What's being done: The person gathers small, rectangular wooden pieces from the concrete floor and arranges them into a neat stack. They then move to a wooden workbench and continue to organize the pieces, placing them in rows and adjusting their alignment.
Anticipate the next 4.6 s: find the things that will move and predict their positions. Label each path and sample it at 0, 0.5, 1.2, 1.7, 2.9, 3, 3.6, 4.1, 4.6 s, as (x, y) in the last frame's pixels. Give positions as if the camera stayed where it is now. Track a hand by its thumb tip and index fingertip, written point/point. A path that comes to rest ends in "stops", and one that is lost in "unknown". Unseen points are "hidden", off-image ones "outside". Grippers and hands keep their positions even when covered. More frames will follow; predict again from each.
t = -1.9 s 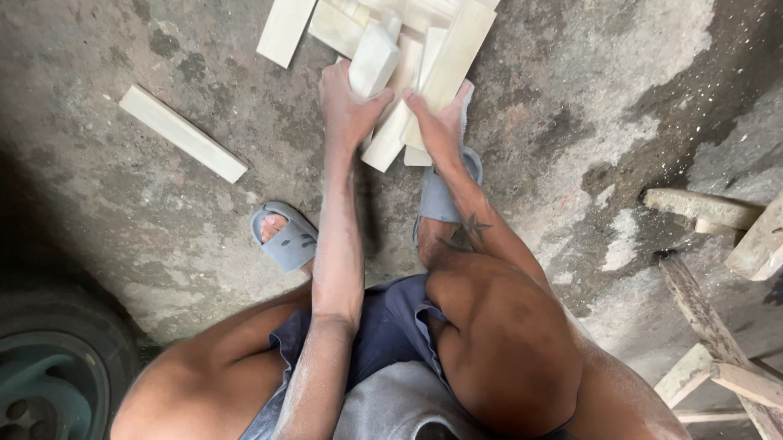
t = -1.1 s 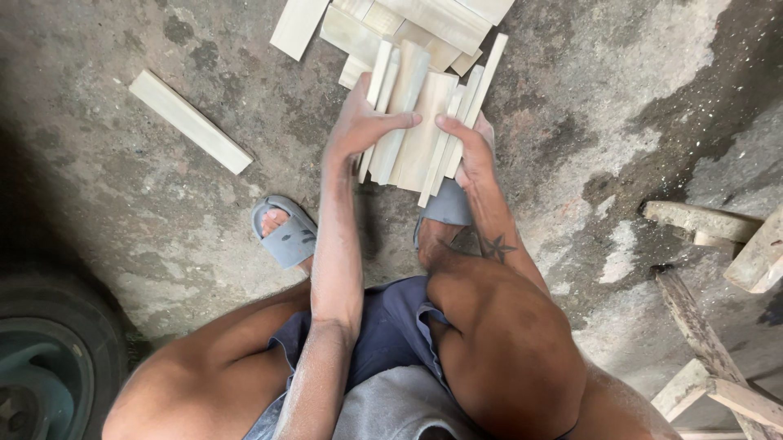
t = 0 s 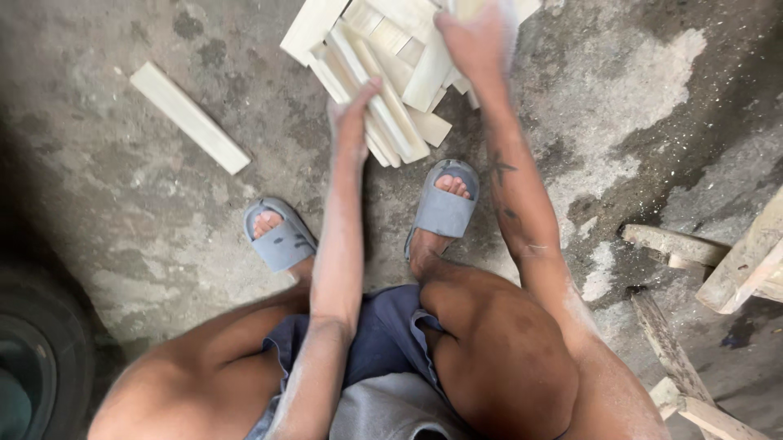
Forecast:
bundle of short pale wooden slats: (369, 95) (376, 123) (387, 111) (376, 119) (366, 120) (367, 102) outside hidden hidden
bundle of short pale wooden slats: (447, 43) (412, 34) (420, 40) (411, 68) (418, 66) (425, 48) hidden hidden outside
left hand: (374, 84)/(355, 74) (377, 100)/(360, 99) (386, 104)/(382, 90) (379, 95)/(360, 106) (370, 108)/(358, 85) (370, 97)/(355, 70) outside/(364, 327) unknown
right hand: (436, 23)/outside (402, 59)/outside (402, 81)/(433, 26) (387, 101)/(427, 63) (397, 119)/(395, 83) (397, 105)/(400, 63) unknown

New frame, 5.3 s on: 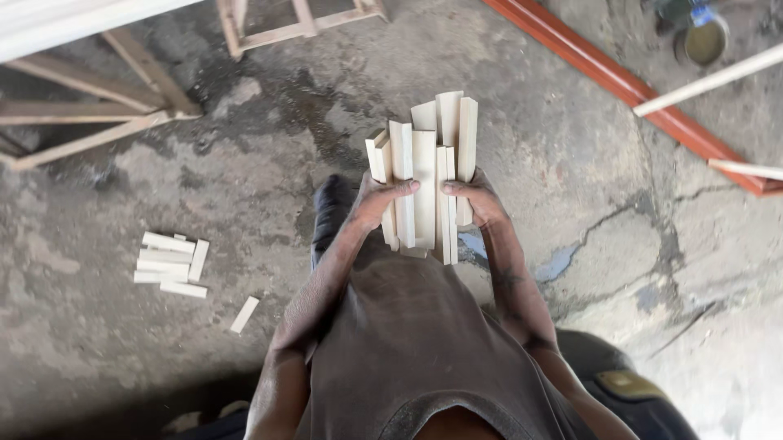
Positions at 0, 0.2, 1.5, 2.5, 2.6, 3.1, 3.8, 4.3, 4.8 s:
bundle of short pale wooden slats: (396, 186) (433, 142) outside outside outside outside outside outside outside
bundle of short pale wooden slats: (453, 171) (483, 139) outside outside outside outside outside outside outside
left hand: (415, 187)/(412, 164) (450, 143)/(448, 129) outside outside outside outside outside outside outside
right hand: (444, 187)/(442, 161) (479, 150)/(479, 126) outside outside outside outside outside outside outside

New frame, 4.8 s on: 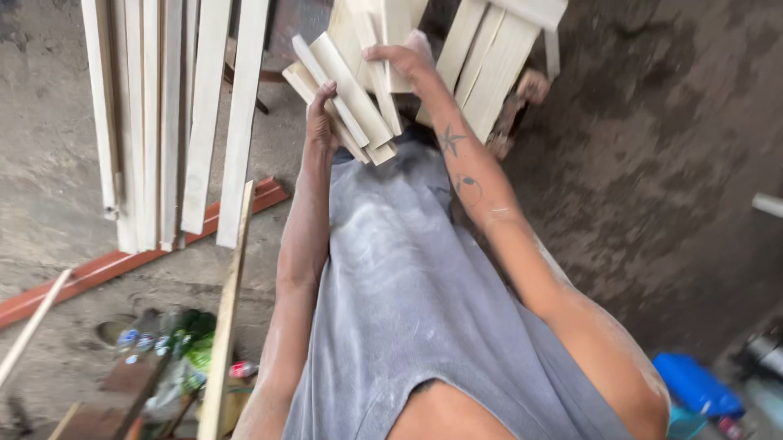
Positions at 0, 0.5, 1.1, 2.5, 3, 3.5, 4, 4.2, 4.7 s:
bundle of short pale wooden slats: (339, 98) (352, 59) (359, 58) stops
bundle of short pale wooden slats: (385, 49) outside outside outside (375, 9) (375, 9) outside (368, 0) hidden
short pale wooden slat: hidden hidden outside (504, 22) stops
short pale wooden slat: hidden hidden hidden hidden outside (494, 42) (508, 38) stops
left hand: (332, 83)/(340, 79) (344, 45)/(341, 44) (351, 43)/(344, 50) (356, 35)/(336, 44) (356, 40)/(340, 48) (356, 37)/(343, 45) (354, 39)/(335, 47) (354, 40)/(336, 45) (357, 35)/(346, 36)
right hand: (370, 53)/(381, 37) (362, 24)/outside (391, 12)/outside (379, 10)/outside (457, 49)/(467, 24) (496, 78)/(506, 49) (378, 12)/outside (377, 16)/outside (460, 56)/(473, 26)

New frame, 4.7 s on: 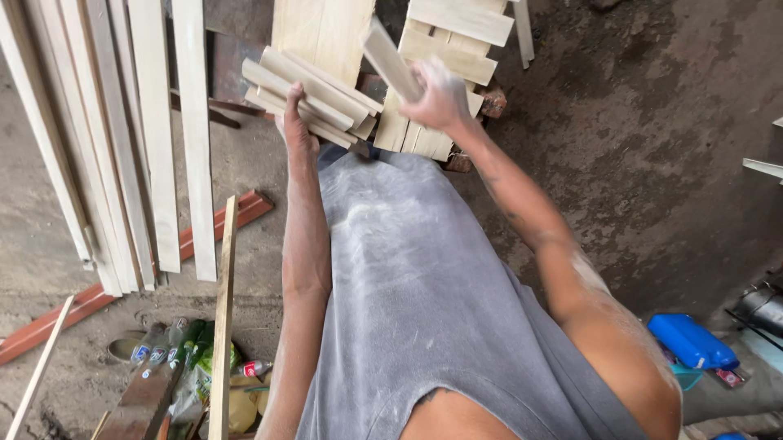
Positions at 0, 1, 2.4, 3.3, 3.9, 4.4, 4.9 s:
bundle of short pale wooden slats: (310, 97) (309, 94) (296, 113) (293, 125) (294, 118) (294, 144) (265, 187)
short pale wooden slat: (391, 61) (433, 120) (426, 124) stops
short pale wooden slat: hidden hidden hidden hidden hidden (319, 94) (338, 59)
left hand: (299, 83)/(292, 77) (297, 86)/(285, 82) (290, 111)/(290, 103) (278, 131)/(291, 107) (273, 128)/(292, 105) (266, 155)/(278, 121) (242, 205)/(251, 165)
right hand: (404, 98)/(414, 67) (394, 106)/(395, 91) (305, 93)/(311, 75) (289, 127)/(315, 76) (288, 117)/(311, 78) (313, 110)/(325, 104) (314, 78)/(321, 36)

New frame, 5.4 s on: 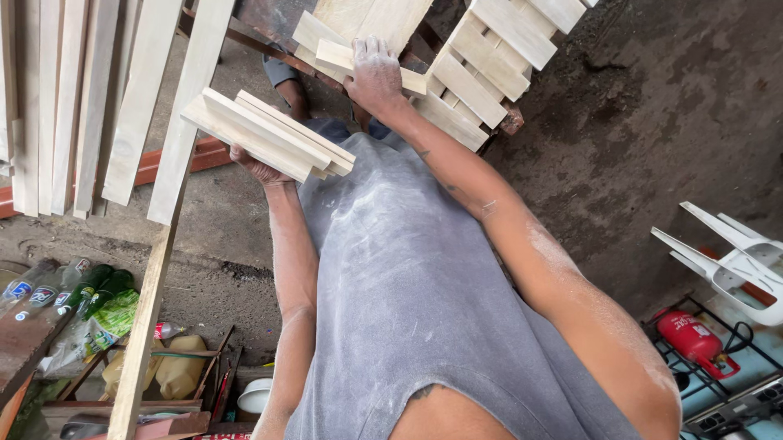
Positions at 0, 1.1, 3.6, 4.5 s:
bundle of short pale wooden slats: (269, 134) (262, 140) (291, 110) (297, 82)
short pale wooden slat: (321, 39) (345, 53) stops
short pale wooden slat: (371, 67) (358, 11) (360, 21) (360, 21)
left hand: (239, 145)/(250, 104) (232, 155)/(243, 115) (258, 115)/(281, 83) (273, 88)/(292, 59)
right hand: (347, 76)/(358, 45) (355, 38)/outside outside (341, 72)/(347, 48)

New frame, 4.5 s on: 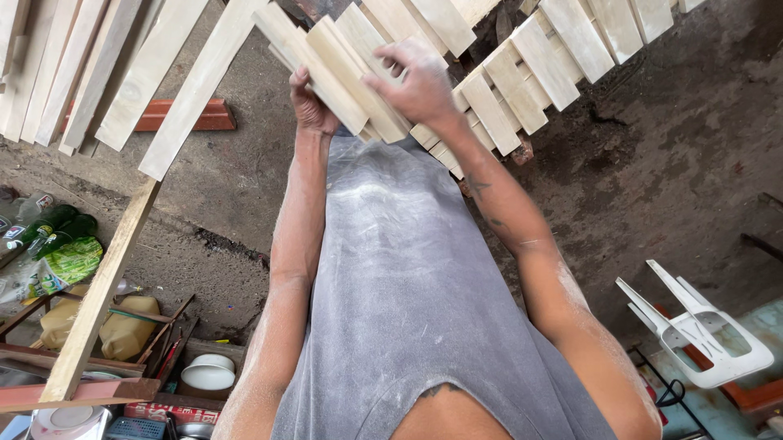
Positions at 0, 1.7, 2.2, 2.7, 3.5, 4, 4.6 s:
bundle of short pale wooden slats: (328, 73) (339, 67) (304, 126) (322, 94) (348, 102) (372, 72) (388, 61)
short pale wooden slat: hidden (451, 15) outside outside outside outside outside
left hand: (306, 74)/(328, 49) (336, 75)/(348, 51) (298, 132)/(307, 107) (321, 102)/(322, 82) (356, 100)/(351, 78) (364, 63)/(379, 51) (386, 45)/(399, 38)
right hand: (377, 74)/(387, 52) outside outside outside outside unknown

